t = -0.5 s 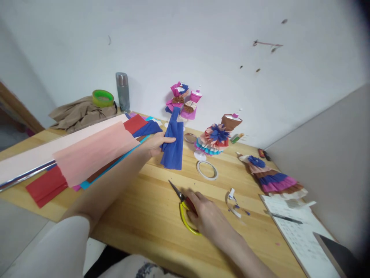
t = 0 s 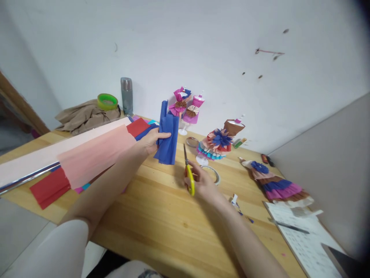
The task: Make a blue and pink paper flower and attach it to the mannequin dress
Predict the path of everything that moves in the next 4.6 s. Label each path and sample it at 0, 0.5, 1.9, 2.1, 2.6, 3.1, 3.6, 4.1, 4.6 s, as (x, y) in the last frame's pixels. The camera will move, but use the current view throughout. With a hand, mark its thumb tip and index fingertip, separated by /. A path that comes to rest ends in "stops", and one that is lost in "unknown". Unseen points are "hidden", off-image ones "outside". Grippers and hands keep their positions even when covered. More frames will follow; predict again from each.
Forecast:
blue crepe paper sheet: (168, 137) (162, 132) (187, 146) (184, 141) (182, 145) (185, 150) (181, 154) (179, 158) (169, 161)
scissors with yellow and red handles: (188, 171) (176, 155) (195, 166) stops
left hand: (172, 136)/(172, 132) (169, 129)/(169, 128) (186, 149)/(183, 148) (184, 145)/(183, 148) (179, 132)/(185, 140) (188, 155)/(185, 136) (185, 145)/(182, 146) (178, 146)/(175, 147) (167, 148)/(164, 150)
right hand: (183, 177)/(183, 162) (178, 162)/(173, 162) (190, 145)/(192, 147) (192, 144)/(192, 144) (188, 146)/(190, 150) (188, 148)/(191, 145) (189, 146)/(194, 142) (189, 148)/(189, 149) (181, 156)/(183, 159)

